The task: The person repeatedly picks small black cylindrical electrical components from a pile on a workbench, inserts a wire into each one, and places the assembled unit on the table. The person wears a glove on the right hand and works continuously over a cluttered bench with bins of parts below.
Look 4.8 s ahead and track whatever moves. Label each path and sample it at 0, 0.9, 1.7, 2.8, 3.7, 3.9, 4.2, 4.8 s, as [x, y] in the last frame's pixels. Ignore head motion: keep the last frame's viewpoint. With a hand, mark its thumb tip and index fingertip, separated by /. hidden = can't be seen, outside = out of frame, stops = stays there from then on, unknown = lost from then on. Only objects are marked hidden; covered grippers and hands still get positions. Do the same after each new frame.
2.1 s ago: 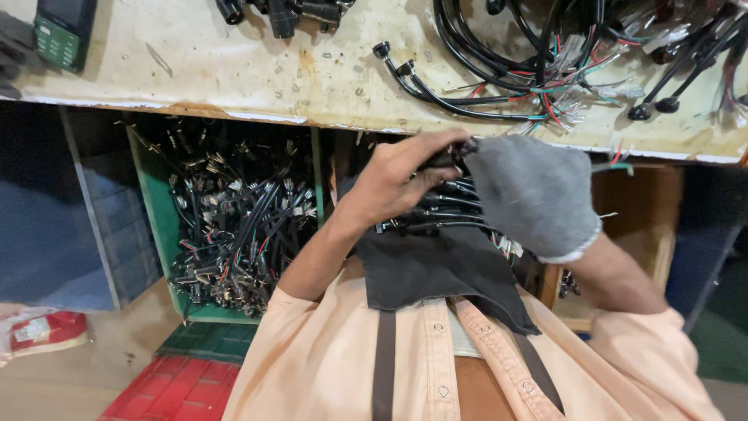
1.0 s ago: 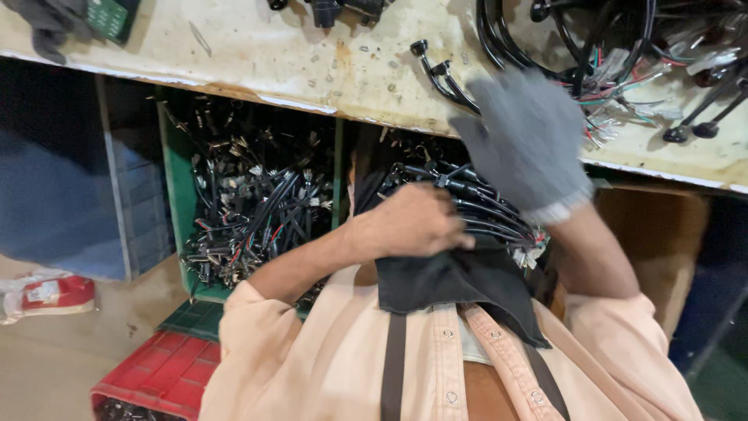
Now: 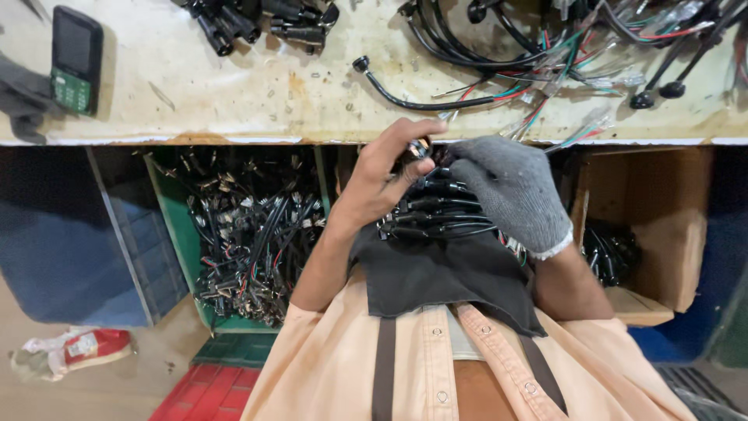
black cylindrical switch housing: [418, 150] [439, 180] [452, 202] hidden hidden hidden hidden hidden
black cable with round contact cap: [547, 150] [564, 143] [565, 159] hidden hidden hidden hidden hidden
black cylindrical switch housing: hidden hidden hidden hidden [426, 158] [430, 160] [430, 166] [441, 212]
black cable with round contact cap: [421, 106] [421, 106] [421, 106] [592, 121] [499, 241] [499, 246] [504, 251] [533, 228]
left hand: [432, 165]/[430, 129] [450, 194]/[444, 157] [463, 226]/[472, 164] [318, 42]/[309, 14] [436, 172]/[439, 132] [438, 176]/[442, 139] [437, 184]/[442, 147] [447, 231]/[460, 182]
right hand: [460, 168]/[461, 150] [464, 185]/[459, 170] [478, 213]/[475, 196] [617, 92]/[667, 36] [461, 176]/[461, 159] [464, 175]/[459, 160] [464, 180]/[466, 166] [459, 224]/[457, 209]

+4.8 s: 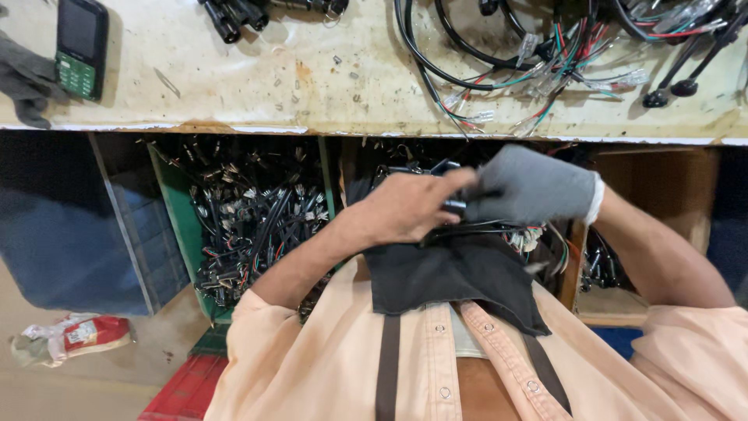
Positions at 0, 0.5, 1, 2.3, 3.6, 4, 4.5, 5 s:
black cable with round contact cap: hidden hidden [530, 124] [555, 139] hidden hidden hidden hidden
black cylindrical switch housing: hidden hidden hidden hidden hidden [375, 116] [427, 153] [441, 171]
black cable with round contact cap: [420, 68] [420, 68] [420, 68] [420, 68] [612, 163] [535, 212] [526, 241] [546, 221]
left hand: [456, 225]/[471, 175] [451, 214]/[445, 198] [298, 10]/outside [457, 198]/[469, 151] unknown
right hand: [469, 218]/[467, 203] [416, 4]/outside [493, 182]/[477, 151] [490, 199]/[480, 183] [656, 88]/[648, 93] [533, 127]/[520, 117] [474, 161]/[474, 152] [470, 191]/[457, 180]

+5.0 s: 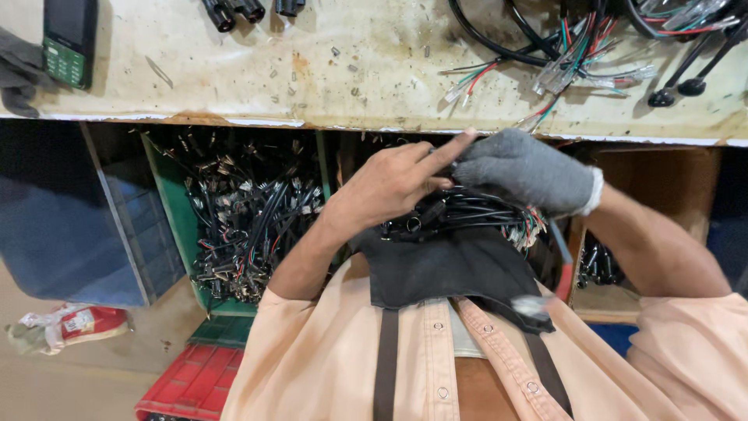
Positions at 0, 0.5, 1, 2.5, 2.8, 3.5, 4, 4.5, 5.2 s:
black cylindrical switch housing: [442, 167] [446, 166] [441, 183] hidden hidden hidden hidden hidden hidden
black cable with round contact cap: [549, 222] [572, 241] [563, 240] hidden hidden hidden hidden hidden hidden
black cylindrical switch housing: hidden hidden hidden hidden [325, 17] [444, 134] [440, 154] [460, 194] hidden
black cable with round contact cap: hidden hidden hidden [618, 116] [625, 155] [514, 226] [538, 236] [560, 242] [489, 218]
left hand: [450, 185]/[467, 133] [450, 186]/[457, 148] [453, 199]/[460, 165] unknown
right hand: [471, 189]/[458, 177] [468, 179]/[475, 170] [463, 195]/[475, 189] [678, 30]/outside [719, 65]/[741, 35] [490, 143]/[490, 133] [463, 168]/[473, 156] [478, 190]/[491, 191] unknown

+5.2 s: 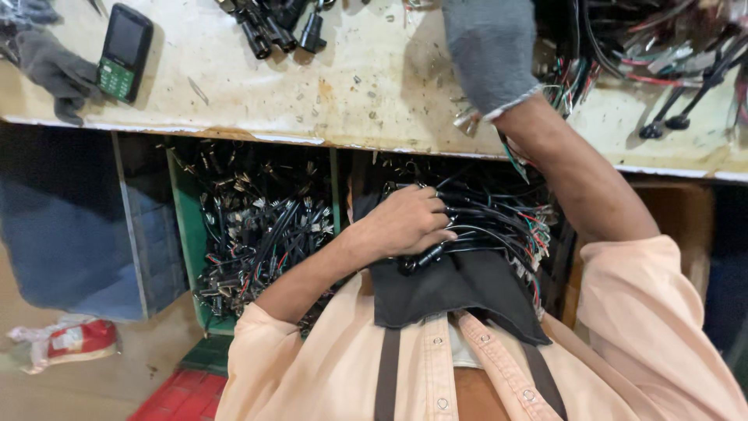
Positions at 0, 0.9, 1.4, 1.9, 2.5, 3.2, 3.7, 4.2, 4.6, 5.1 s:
black cylindrical switch housing: hidden [384, 76] [440, 157] [454, 187] [454, 228] hidden hidden hidden hidden hidden
black cable with round contact cap: hidden [548, 106] [490, 154] [493, 194] [494, 227] hidden hidden hidden hidden hidden
black cylindrical switch housing: hidden hidden hidden hidden hidden hidden [373, 39] [442, 167] [456, 196] hidden
black cable with round contact cap: [485, 93] [485, 93] [485, 93] [485, 93] [485, 93] [540, 69] [505, 78] [557, 192] [538, 233] [486, 233]
left hand: [451, 242]/[433, 229] [390, 85]/[393, 57] [456, 172]/[456, 138] [455, 202]/[454, 172] [452, 247]/[477, 194] [385, 103]/[400, 85] [393, 54]/[372, 29] [449, 184]/[459, 144] [458, 216]/[465, 172] [445, 262]/[436, 235]

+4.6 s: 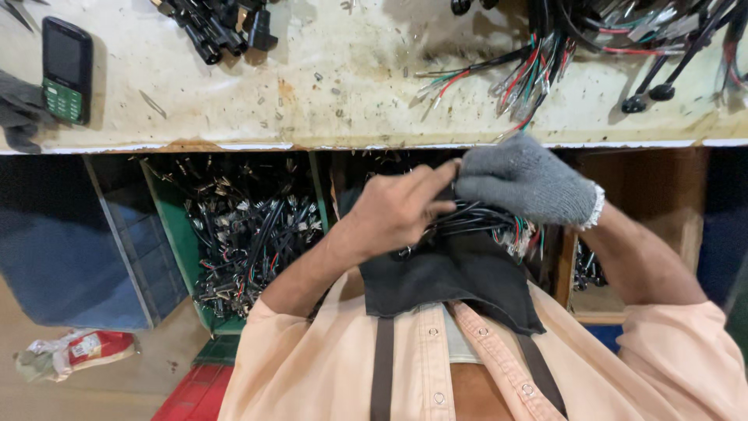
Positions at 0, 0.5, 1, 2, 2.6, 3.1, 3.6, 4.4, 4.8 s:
black cable with round contact cap: [532, 222] [479, 221] hidden hidden hidden hidden hidden hidden hidden
black cylindrical switch housing: hidden hidden hidden [274, 53] [367, 130] [424, 170] [411, 173] [397, 181] [391, 193]
black cable with round contact cap: hidden hidden hidden [523, 118] [568, 189] [498, 185] [474, 172] [439, 179] [436, 187]
left hand: [448, 209]/[452, 164] [439, 255]/[428, 227] [389, 180]/[382, 157] [289, 56]/[263, 46] [388, 150]/[384, 114] [437, 189]/[438, 149] [425, 191]/[418, 151] [414, 189]/[410, 161] [408, 201]/[408, 170]
right hand: [464, 191]/[465, 184] [470, 128]/[483, 96] unknown

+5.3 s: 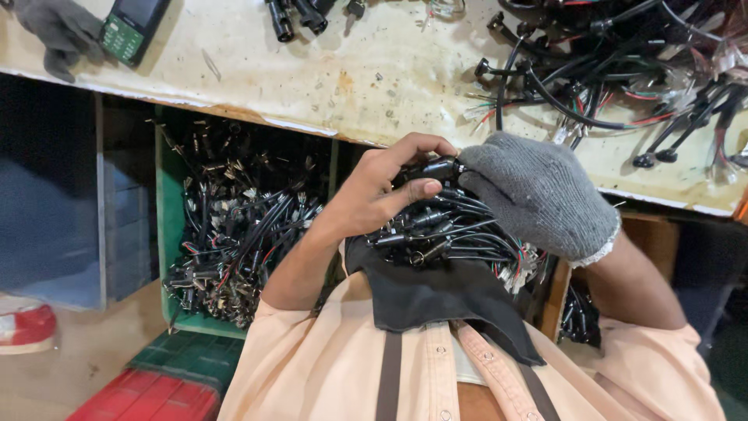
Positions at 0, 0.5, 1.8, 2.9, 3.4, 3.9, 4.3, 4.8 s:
black cylindrical switch housing: [435, 171] [459, 198] [447, 226] [414, 198] [75, 40] hidden hidden hidden
black cable with round contact cap: [549, 260] [573, 259] [510, 263] [467, 225] [190, 89] hidden hidden hidden
black cable with round contact cap: [501, 99] [501, 99] [501, 99] [501, 99] [501, 99] [501, 99] [457, 113] [462, 90]
left hand: [442, 187]/[449, 149] [464, 215]/[474, 178] [455, 247]/[463, 202] [419, 208]/[415, 172] [90, 41]/[60, 28] outside [324, 19]/outside [338, 73]/[347, 31]
right hand: [469, 183]/[463, 163] [489, 204]/[493, 198] [476, 236]/[484, 217] [481, 249]/[472, 226] [487, 212]/[485, 186] [502, 182]/[510, 171] [451, 131]/[459, 123] [465, 83]/[467, 70]

